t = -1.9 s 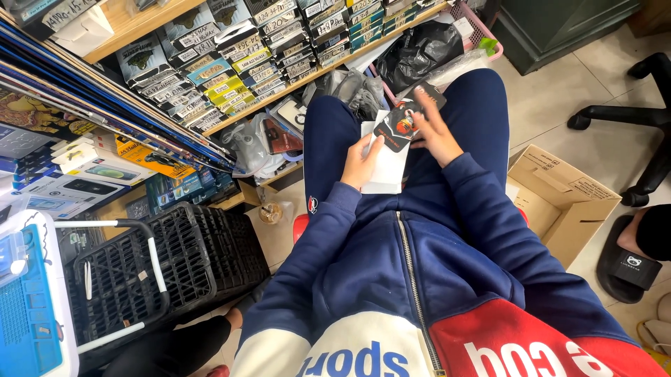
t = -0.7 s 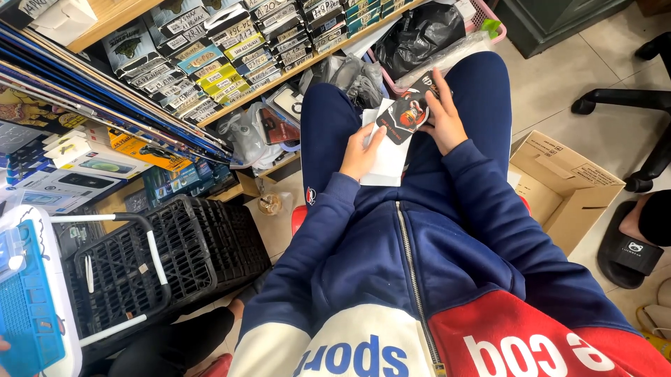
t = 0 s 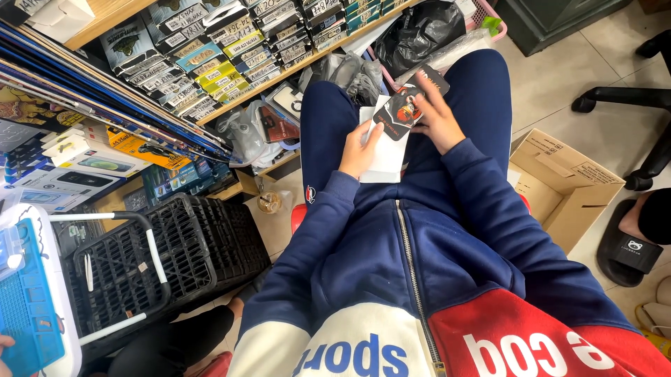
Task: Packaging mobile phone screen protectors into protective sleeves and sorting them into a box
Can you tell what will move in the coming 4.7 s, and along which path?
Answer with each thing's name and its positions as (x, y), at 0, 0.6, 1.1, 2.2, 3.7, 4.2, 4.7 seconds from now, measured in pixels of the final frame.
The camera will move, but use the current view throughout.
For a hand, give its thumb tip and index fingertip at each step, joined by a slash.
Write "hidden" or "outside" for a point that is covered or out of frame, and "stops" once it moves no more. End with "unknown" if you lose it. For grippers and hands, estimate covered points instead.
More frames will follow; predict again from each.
black printed screen protector: (410, 104) (407, 101) (394, 94) (390, 89) (408, 101) (399, 96) (402, 99)
left hand: (385, 125)/(388, 123) (384, 122)/(388, 120) (369, 119)/(376, 116) (370, 116)/(372, 112) (383, 123)/(386, 119) (377, 118)/(380, 116) (377, 120)/(383, 120)
right hand: (414, 97)/(417, 74) (415, 97)/(413, 81) (393, 130)/(377, 119) (395, 126)/(383, 126) (388, 133)/(377, 115) (397, 121)/(389, 102) (423, 92)/(423, 72)

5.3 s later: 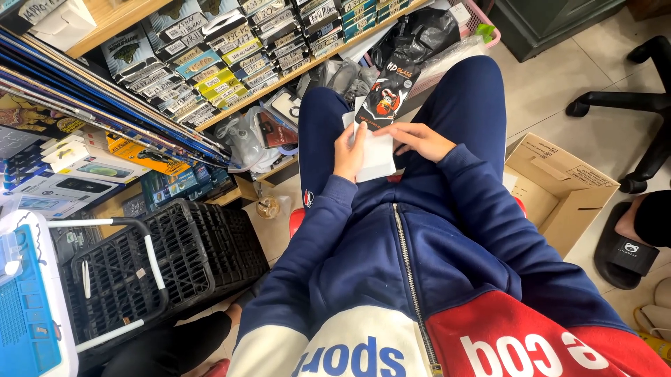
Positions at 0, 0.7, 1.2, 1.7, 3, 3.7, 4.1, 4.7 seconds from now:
black printed screen protector: (388, 94) (406, 107) (405, 104) (410, 105) (396, 110) hidden hidden hidden
white protective sleeve: (375, 153) (384, 156) (386, 153) (379, 153) (384, 157) (422, 112) (565, 153) (500, 236)
left hand: (367, 122)/(370, 118) (379, 130)/(383, 129) (385, 129)/(386, 127) (375, 127)/(379, 127) (380, 131)/(385, 135) (364, 124)/(377, 127) (367, 128)/(382, 133) (376, 127)/(387, 130)
right hand: (392, 130)/(379, 130) (388, 134)/(377, 123) (415, 102)/(414, 97) (421, 102)/(417, 103) (411, 109)/(406, 96) (453, 88)/(458, 71) (597, 154)/(599, 154) (516, 232)/(516, 228)

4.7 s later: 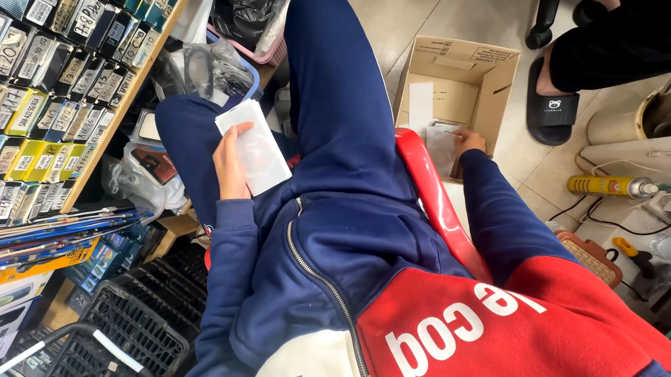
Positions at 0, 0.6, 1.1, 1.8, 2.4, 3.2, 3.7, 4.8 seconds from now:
black printed screen protector: hidden hidden hidden hidden hidden hidden (275, 88) (278, 53)
white protective sleeve: hidden hidden hidden (263, 146) (277, 137) (276, 144) (273, 149) (265, 137)
left hand: (236, 127)/(253, 122) (240, 133)/(253, 123) (228, 124)/(245, 117) (256, 134)/(243, 116) (259, 123)/(261, 116) (264, 132)/(264, 128) (269, 134)/(268, 133) (251, 127)/(257, 120)
right hand: (456, 137)/(455, 132) (424, 87)/(405, 68) unknown

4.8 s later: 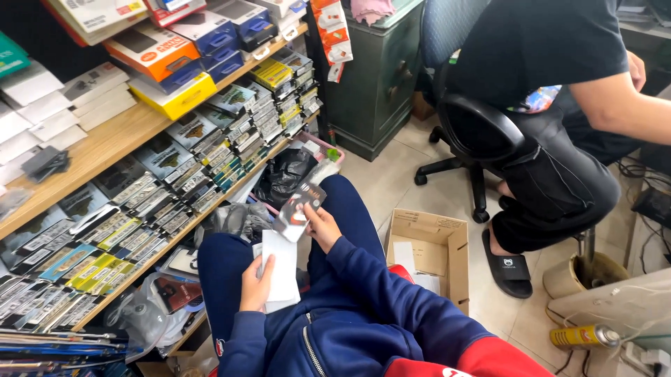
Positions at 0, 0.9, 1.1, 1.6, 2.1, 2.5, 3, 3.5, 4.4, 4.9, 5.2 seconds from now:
black printed screen protector: (300, 210) (277, 235) (282, 231) (281, 231) (278, 231) (284, 234) (284, 230) (272, 229) (274, 227) (265, 226) (269, 225)
white protective sleeve: (280, 266) (282, 282) (282, 276) (282, 278) (281, 278) (286, 274) (284, 273) (274, 275) stops
left hand: (272, 257)/(276, 254) (270, 257)/(272, 253) (276, 255)/(277, 254) (273, 256)/(274, 251) (270, 256)/(272, 253) (274, 256)/(275, 255) (271, 254)/(272, 249) (261, 255)/(268, 254) (265, 253)/(267, 250) (259, 250)/(261, 246) (260, 253)/(263, 252)
right hand: (305, 205)/(301, 212) (274, 259)/(262, 249) (279, 235)/(275, 219) (273, 254)/(265, 243) (272, 262)/(260, 247) (286, 225)/(288, 203) (280, 233)/(276, 218) (274, 259)/(258, 250) (279, 232)/(272, 226) (275, 256)/(263, 250) (278, 241)/(272, 244)

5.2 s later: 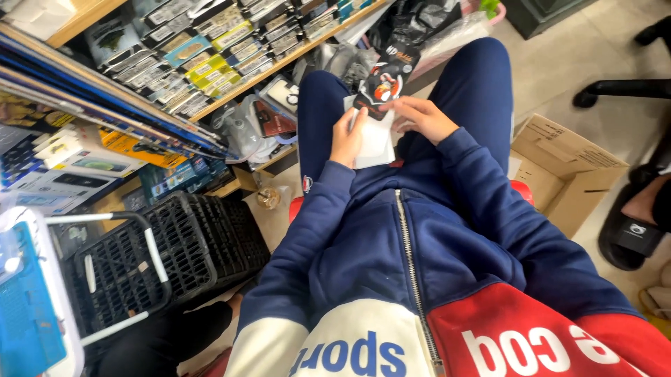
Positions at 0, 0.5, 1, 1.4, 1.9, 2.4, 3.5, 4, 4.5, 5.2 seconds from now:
black printed screen protector: (387, 81) (398, 89) (406, 97) (407, 92) (398, 88) (396, 88) (388, 84) (398, 87) (399, 88) (404, 85)
left hand: (368, 110)/(370, 110) (377, 113)/(381, 116) (387, 114)/(388, 121) (383, 113)/(385, 116) (378, 110)/(381, 112) (377, 110)/(381, 110) (371, 109)/(374, 109) (377, 111)/(380, 110) (379, 110)/(382, 115) (392, 118)/(390, 116)
right hand: (395, 103)/(386, 103) (397, 101)/(395, 76) (412, 85)/(420, 60) (385, 121)/(373, 105) (395, 103)/(389, 82) (409, 90)/(413, 63) (402, 92)/(396, 81) (385, 116)/(374, 100) (387, 108)/(385, 84) (411, 87)/(410, 90)

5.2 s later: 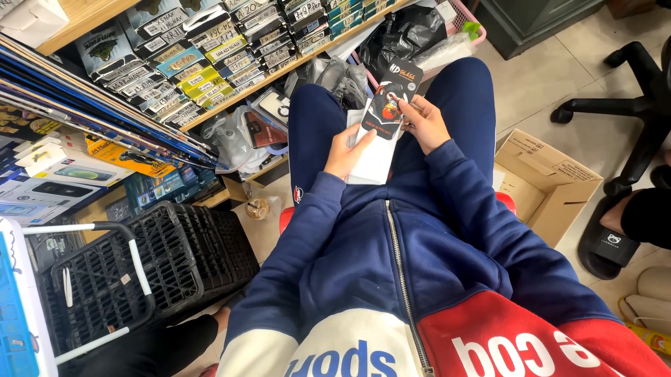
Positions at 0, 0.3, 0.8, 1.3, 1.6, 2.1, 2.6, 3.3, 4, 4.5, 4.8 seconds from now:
black printed screen protector: (392, 99) (384, 110) (414, 81) (396, 94) (402, 101) (398, 102) (394, 93) hidden hidden hidden hidden
white protective sleeve: (375, 154) (373, 161) (374, 156) (372, 155) (375, 159) (372, 157) (380, 133) (537, 83) (493, 228) (494, 229) hidden
left hand: (381, 131)/(379, 128) (371, 123)/(375, 124) (371, 129)/(372, 132) (368, 125)/(372, 129) (371, 129)/(374, 132) (367, 127)/(372, 135) (377, 131)/(378, 132) (374, 138)/(380, 133) (375, 141)/(383, 134) (366, 141)/(375, 134) (357, 143)/(370, 131)
right hand: (398, 101)/(398, 105) (393, 107)/(393, 111) (413, 90)/(417, 88) (397, 105)/(399, 96) (403, 98)/(419, 72) (403, 102)/(414, 76) (400, 99)/(402, 89) (574, 86)/(575, 84) (505, 217)/(506, 216) (510, 202)/(520, 194) (503, 88)/(499, 80)

